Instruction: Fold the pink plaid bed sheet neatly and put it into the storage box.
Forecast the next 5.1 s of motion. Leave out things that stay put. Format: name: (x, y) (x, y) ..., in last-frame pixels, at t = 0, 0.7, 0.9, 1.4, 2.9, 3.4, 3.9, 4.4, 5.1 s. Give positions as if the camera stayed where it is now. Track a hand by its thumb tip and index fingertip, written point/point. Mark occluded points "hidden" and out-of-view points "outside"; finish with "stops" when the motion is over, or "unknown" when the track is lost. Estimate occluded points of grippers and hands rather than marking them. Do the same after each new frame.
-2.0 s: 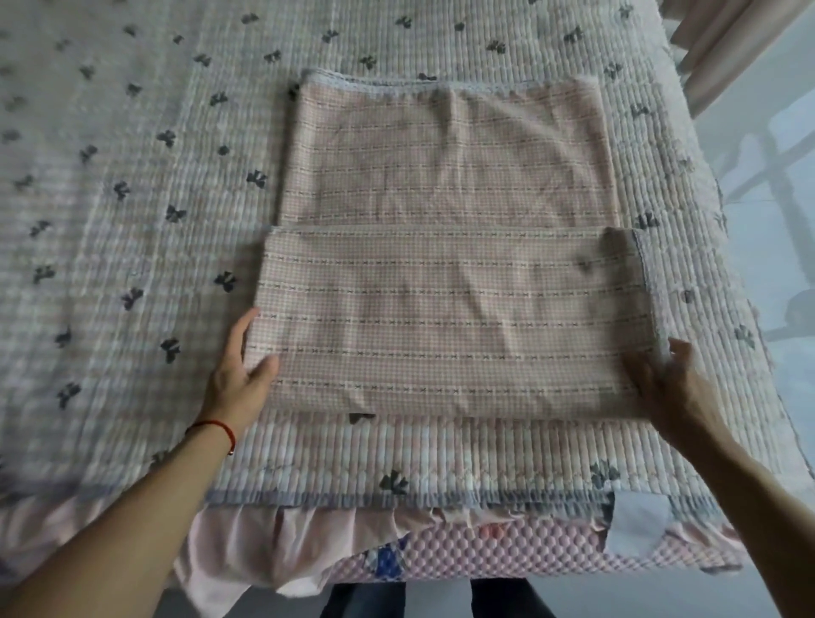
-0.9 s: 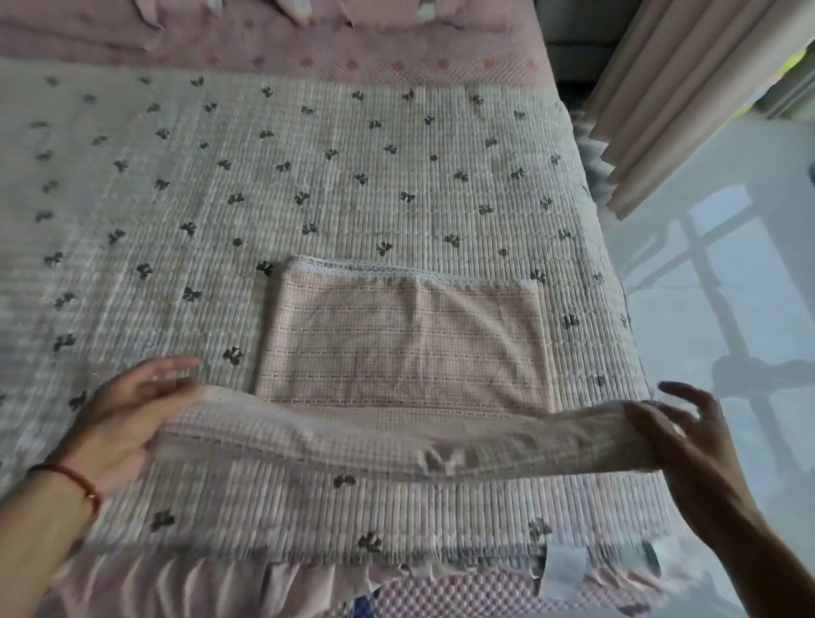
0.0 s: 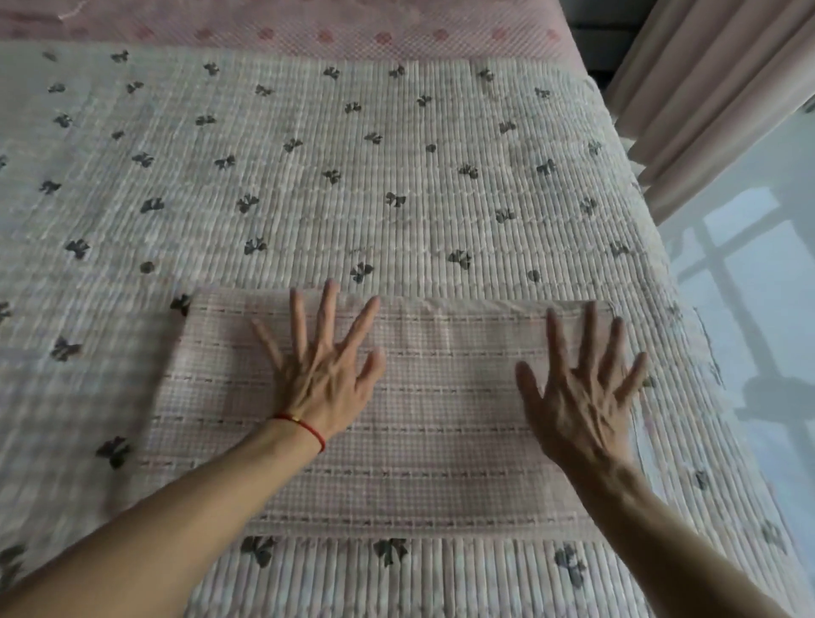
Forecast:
pink plaid bed sheet with lace trim: (395, 414) (398, 410) (388, 406) (405, 405) (283, 392) (283, 393) hidden hidden hidden
left hand: (376, 349)/(372, 300) (296, 336)/(278, 297) (413, 378)/(395, 324) (440, 393)/(423, 340) (238, 382)/(187, 404) (230, 382)/(191, 395) unknown
right hand: (527, 359)/(570, 308) (533, 361)/(558, 306) (593, 424)/(627, 395) (619, 419)/(601, 390) (315, 397)/(359, 343) (312, 395)/(355, 337) unknown

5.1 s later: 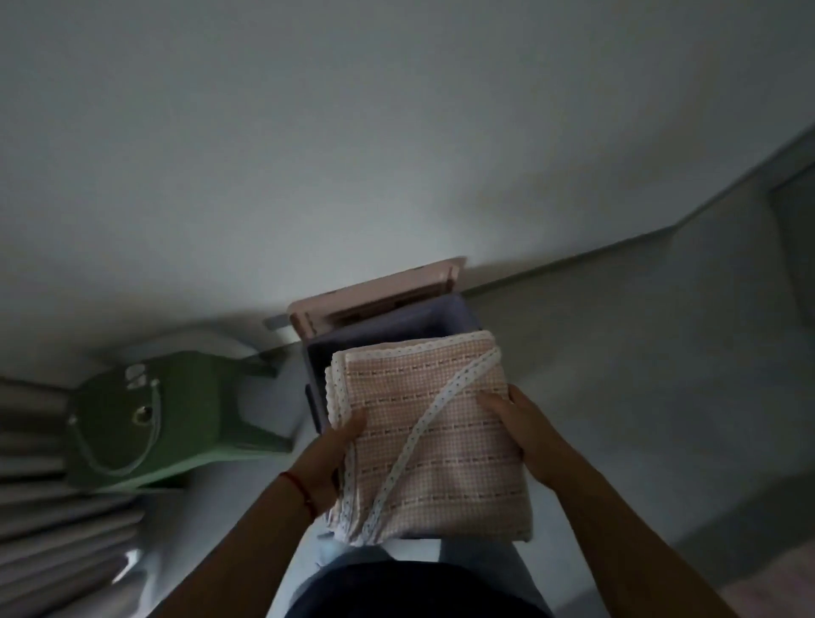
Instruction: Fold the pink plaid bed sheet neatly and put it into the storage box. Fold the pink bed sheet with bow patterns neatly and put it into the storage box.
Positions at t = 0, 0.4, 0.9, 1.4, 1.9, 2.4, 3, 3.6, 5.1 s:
pink plaid bed sheet with lace trim: (428, 440) (407, 401) (385, 394) (376, 395) (376, 396) (375, 396) (390, 367) hidden hidden
left hand: (366, 415)/(378, 418) (369, 396)/(367, 398) (351, 389)/(346, 392) (351, 401)/(334, 394) (368, 410)/(354, 371) (363, 414)/(353, 388) (384, 364)/(378, 341) (701, 162)/(722, 133) outside
right hand: (475, 389)/(481, 379) (433, 362)/(435, 363) (406, 374)/(406, 373) (400, 379)/(405, 372) (401, 408)/(379, 364) (406, 425)/(388, 380) (399, 361)/(398, 349) (745, 185)/(738, 171) outside

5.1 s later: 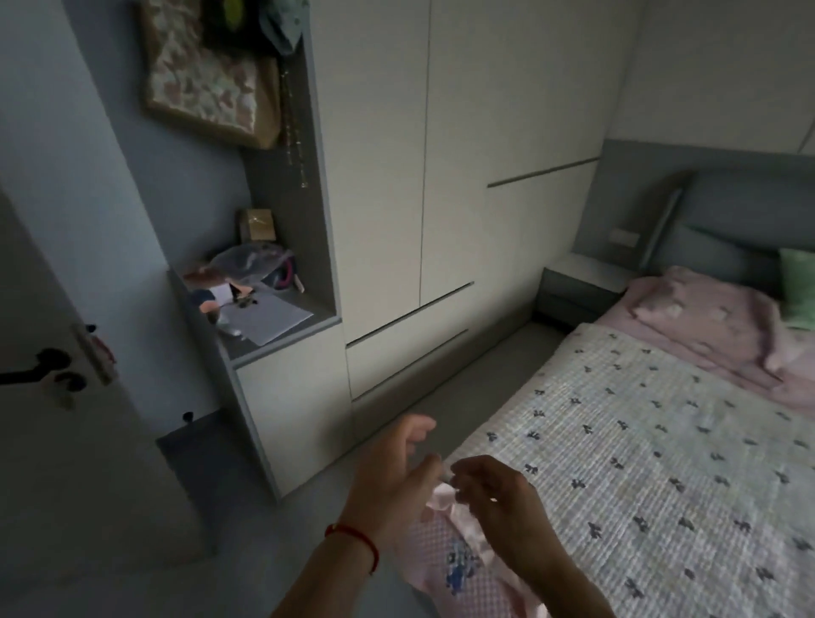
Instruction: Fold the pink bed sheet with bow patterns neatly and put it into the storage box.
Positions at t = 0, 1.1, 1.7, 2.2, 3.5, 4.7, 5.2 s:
quilted bow-patterned bed sheet with pink ruffles: (675, 478) (675, 478) (675, 478) (668, 464) (663, 558) outside outside
left hand: (437, 456)/(440, 424) (476, 271)/(484, 268) (580, 310)/(587, 310) (600, 345)/(619, 339) (473, 409)/(478, 422) (474, 476)/(486, 484) outside
right hand: (458, 482)/(451, 477) (491, 281)/(488, 277) (585, 344)/(617, 355) (576, 370)/(622, 372) (485, 441)/(484, 440) (442, 503)/(453, 514) outside

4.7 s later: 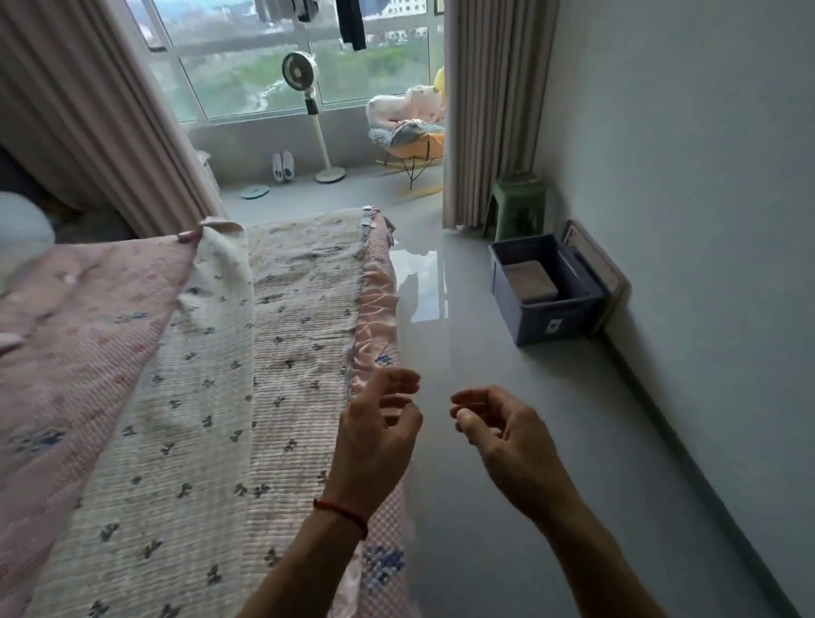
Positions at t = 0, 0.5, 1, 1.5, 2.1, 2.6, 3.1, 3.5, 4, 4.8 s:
quilted bow-patterned bed sheet with pink ruffles: (236, 395) (236, 395) (236, 395) (236, 395) (236, 395) (236, 395) (236, 395) (248, 210) (248, 208) (290, 196)
left hand: (416, 401)/(419, 377) (412, 257)/(406, 242) (406, 184)/(400, 175) (382, 142)/(377, 136) (339, 127)/(319, 117) (308, 115)/(289, 107) (263, 151)/(243, 150) (239, 173)/(228, 181) (253, 183)/(246, 194) (330, 189)/(331, 183)
right hand: (456, 407)/(453, 396) (463, 264)/(456, 257) (434, 185)/(430, 180) (404, 134)/(400, 134) (354, 123)/(351, 124) (310, 121)/(308, 120) (256, 174)/(252, 180) (226, 206)/(224, 217) (247, 195)/(248, 198) (334, 183)/(327, 182)

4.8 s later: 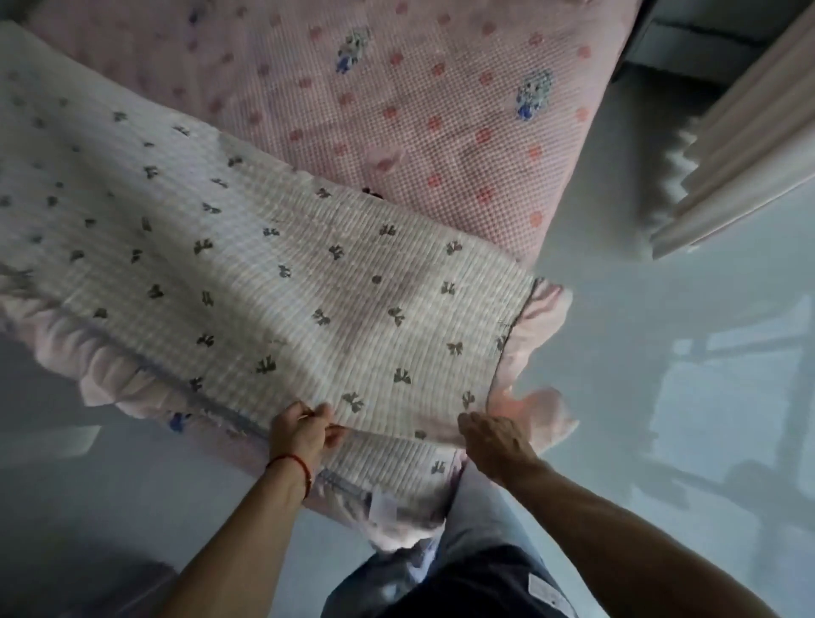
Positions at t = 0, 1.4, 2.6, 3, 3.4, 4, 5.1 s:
quilted bow-patterned bed sheet with pink ruffles: (248, 274) (316, 352) (250, 323) (222, 300) (216, 284) (198, 270) (129, 243)
left hand: (329, 410)/(325, 423) (313, 435)/(319, 442) (204, 369)/(221, 367) (166, 338)/(188, 341) (168, 340)/(176, 344) (128, 286)/(137, 284) (67, 299)/(82, 303)
right hand: (482, 466)/(472, 443) (426, 499)/(423, 516) (309, 443)/(331, 400) (318, 445)/(337, 401) (328, 444)/(338, 401) (323, 435)/(343, 398) (114, 333)/(127, 339)

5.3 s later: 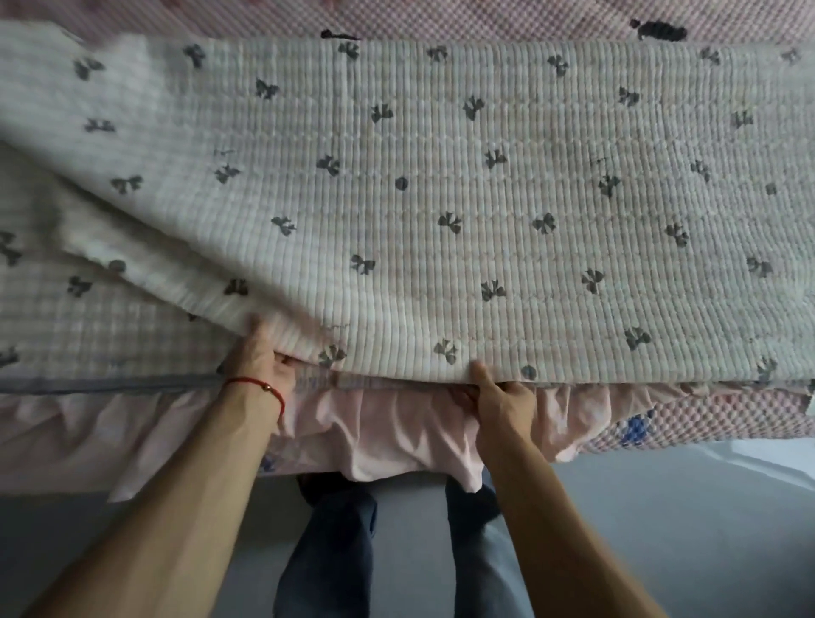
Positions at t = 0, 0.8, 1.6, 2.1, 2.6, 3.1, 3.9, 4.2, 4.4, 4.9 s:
quilted bow-patterned bed sheet with pink ruffles: (401, 223) (324, 228) (250, 213) (136, 217) (87, 247) outside outside outside (36, 228) (20, 200)
left hand: (273, 300)/(282, 307) (169, 293)/(176, 297) (3, 230)/(69, 250) outside outside outside outside outside outside outside
right hand: (469, 363)/(472, 372) (314, 345)/(315, 264) (325, 352)/(327, 269) (69, 314)/(83, 334) (59, 363)/(83, 376) outside outside outside outside outside

